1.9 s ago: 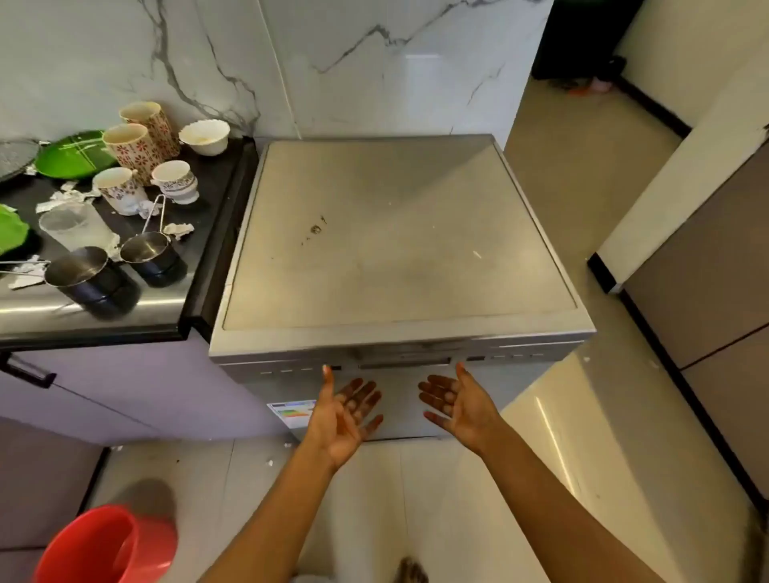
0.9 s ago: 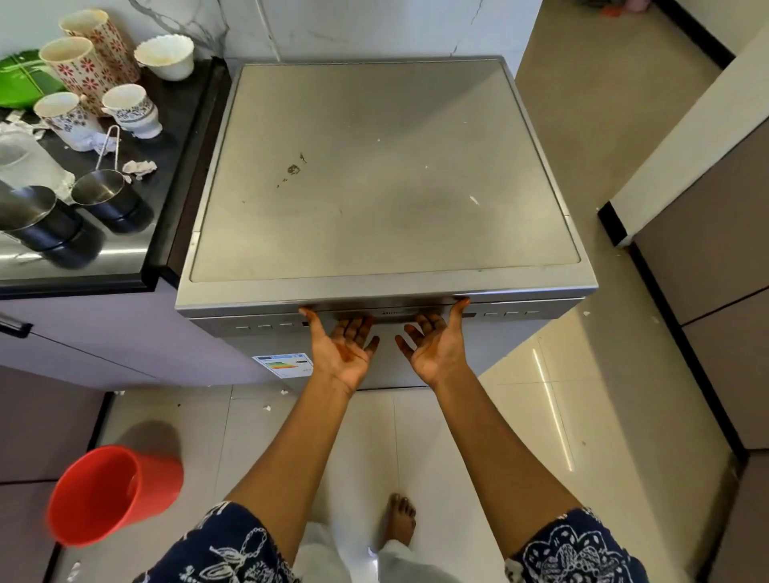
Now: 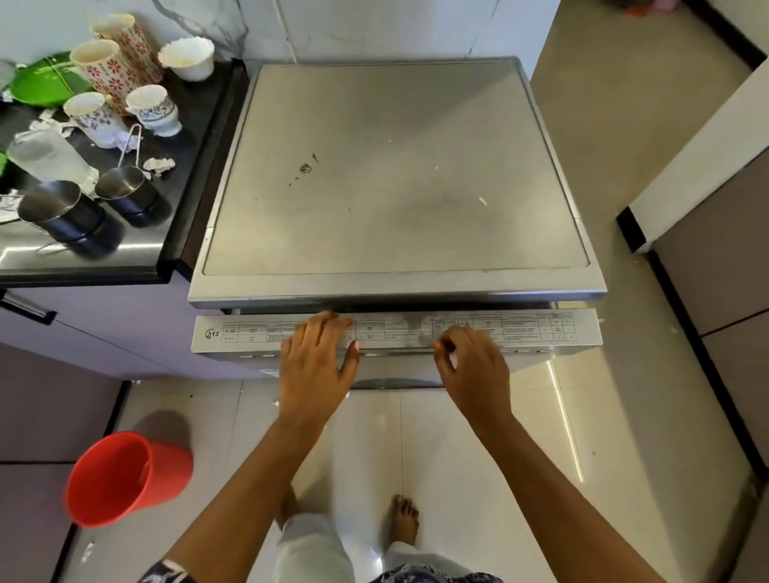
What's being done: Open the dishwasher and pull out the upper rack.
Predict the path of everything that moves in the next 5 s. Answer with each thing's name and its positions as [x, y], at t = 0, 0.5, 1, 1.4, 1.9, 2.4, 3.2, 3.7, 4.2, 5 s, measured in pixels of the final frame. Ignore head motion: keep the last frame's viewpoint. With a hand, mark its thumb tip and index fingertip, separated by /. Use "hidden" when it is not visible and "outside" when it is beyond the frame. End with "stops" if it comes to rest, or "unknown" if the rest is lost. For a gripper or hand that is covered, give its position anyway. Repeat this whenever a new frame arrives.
stainless steel dishwasher door: [396, 346] [397, 374] [394, 474] [393, 516] [392, 497] [391, 482] [394, 497] stops
grey wire upper rack: hidden [390, 311] [390, 311] [390, 311] [390, 311] [390, 311] [390, 311] [390, 311] [389, 298] [391, 364]
left hand: [358, 342]/[348, 325] [365, 395]/[348, 365] [371, 564]/[344, 488] outside outside outside outside [376, 402]/[365, 365] [364, 350]/[350, 313] [353, 453]/[347, 430]
right hand: [434, 347]/[442, 346] [414, 393]/[428, 365] [412, 556]/[426, 482] outside outside outside outside [422, 400]/[428, 367] [412, 337]/[419, 311] [429, 435]/[430, 428]

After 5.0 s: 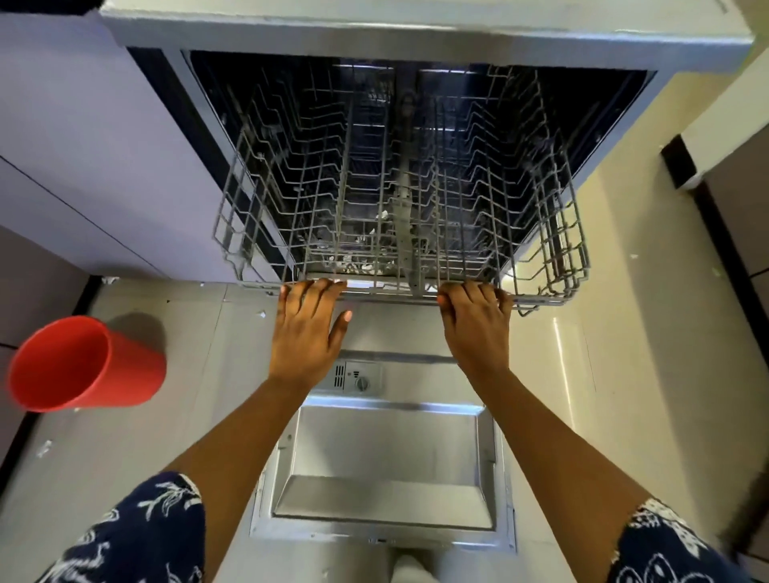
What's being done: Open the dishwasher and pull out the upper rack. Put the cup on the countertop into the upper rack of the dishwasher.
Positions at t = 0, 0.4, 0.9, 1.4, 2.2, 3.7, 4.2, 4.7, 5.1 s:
grey wire upper rack: [402, 192] [406, 194] [403, 180] [404, 210] [404, 236] [397, 241] stops
left hand: [344, 310]/[338, 286] [340, 313]/[340, 308] [333, 276]/[340, 269] [334, 332]/[338, 325] [328, 379]/[332, 371] outside outside outside outside
right hand: [446, 295]/[446, 293] [452, 319]/[458, 316] [467, 284]/[482, 281] [481, 338]/[489, 335] [474, 386]/[487, 385] outside outside outside outside

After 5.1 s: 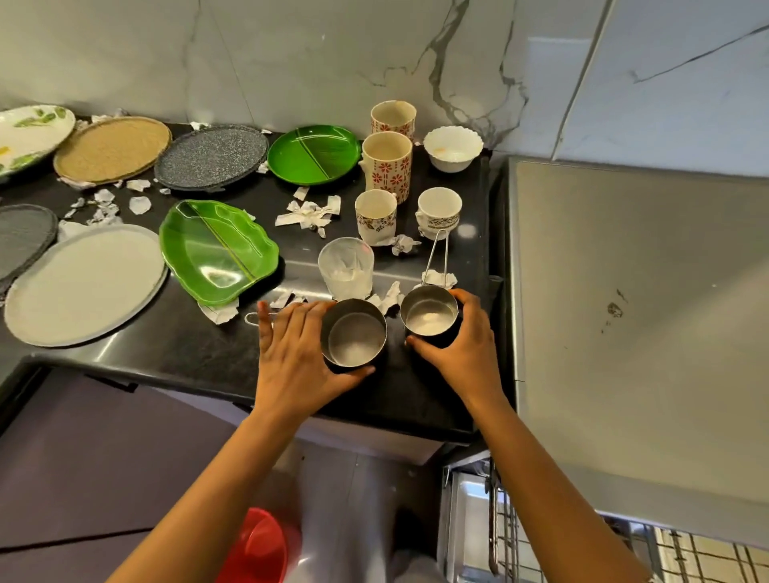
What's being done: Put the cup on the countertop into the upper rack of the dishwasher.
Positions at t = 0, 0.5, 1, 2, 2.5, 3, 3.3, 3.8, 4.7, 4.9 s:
small steel measuring cup: [430, 314] [483, 496] outside [768, 562] [704, 458] [684, 460] [666, 454] [670, 445] [656, 455] [655, 453]
large steel measuring cup: [353, 334] [326, 489] outside outside [665, 555] [648, 540] [644, 541] [647, 541] [648, 544] [655, 544]
left hand: [375, 363]/[327, 307] [340, 567]/[291, 438] outside outside/[661, 553] outside/[651, 526] outside/[634, 511] outside/[632, 512] outside/[636, 516] outside/[636, 516] outside/[641, 515]
right hand: [408, 337]/[449, 290] [436, 538]/[516, 462] outside outside/[760, 540] [731, 446]/[697, 456] [670, 450]/[674, 421] [656, 449]/[655, 425] [676, 474]/[668, 423] [672, 487]/[654, 426] [675, 485]/[663, 427]

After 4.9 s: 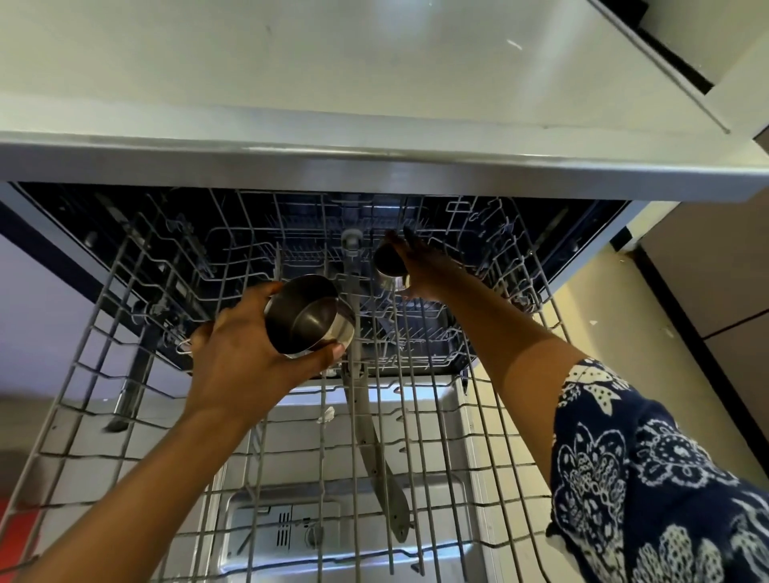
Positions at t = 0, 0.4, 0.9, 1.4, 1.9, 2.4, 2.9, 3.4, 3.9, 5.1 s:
large steel measuring cup: [309, 317] [338, 299] [389, 323] [421, 298] [402, 301] [400, 302] [406, 309] stops
left hand: [346, 351]/[290, 284] [378, 335]/[314, 277] [404, 344]/[393, 310] [344, 395]/[315, 341] [338, 394]/[311, 346] [333, 398]/[314, 345] [334, 397]/[316, 344] [334, 397]/[314, 344] [338, 394]/[319, 346] outside
right hand: [412, 296]/[390, 229] [400, 357]/[400, 268] [407, 375]/[404, 292] [421, 332]/[425, 260] [399, 335]/[404, 269] [403, 339]/[403, 271] [461, 331]/[436, 289] [461, 324]/[436, 295] [477, 328]/[464, 281] outside

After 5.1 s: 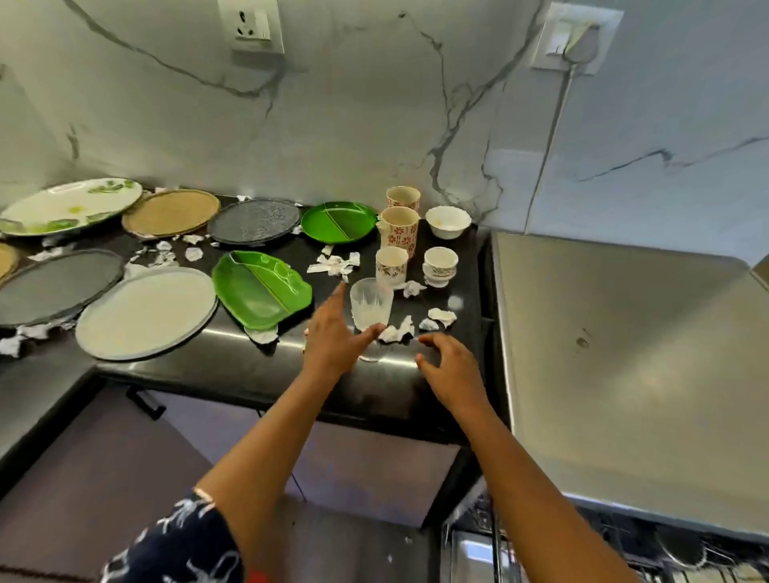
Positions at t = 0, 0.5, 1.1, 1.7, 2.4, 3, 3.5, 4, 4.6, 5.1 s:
clear drinking glass: [371, 304] [348, 284] [302, 253] [379, 359] outside outside outside outside stops
small white floral mug: [392, 266] [392, 266] [385, 263] [505, 360] outside outside outside outside outside outside
left hand: [381, 326]/[339, 284] [368, 298]/[337, 277] [324, 263]/[292, 248] [413, 386]/[371, 329] outside outside outside outside outside outside
right hand: [416, 357]/[418, 340] [412, 308]/[419, 289] [370, 272]/[407, 250] [476, 385]/[525, 336] outside outside outside/[699, 576] outside/[684, 568] outside/[702, 573] outside/[658, 568]

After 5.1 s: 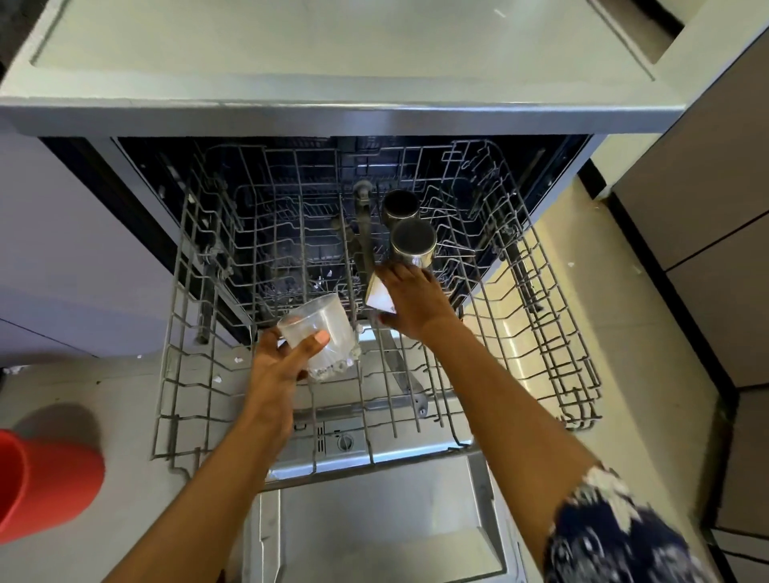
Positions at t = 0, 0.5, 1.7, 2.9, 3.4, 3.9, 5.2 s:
clear drinking glass: [320, 337] [287, 327] [242, 379] [308, 353] [410, 323] [390, 313] [347, 324]
small white floral mug: [382, 292] [391, 276] [365, 374] [329, 401] [352, 382] [363, 381] [365, 379]
left hand: [325, 343]/[309, 317] [291, 335]/[276, 310] [249, 403]/[237, 350] [292, 359]/[283, 338] [358, 404]/[346, 346] [374, 410]/[339, 325] [229, 338]/[175, 293]
right hand: [378, 310]/[376, 258] [377, 291]/[397, 248] [347, 398]/[373, 345] [306, 398]/[319, 324] [400, 351]/[431, 313] [380, 338]/[407, 291] [333, 347]/[353, 291]

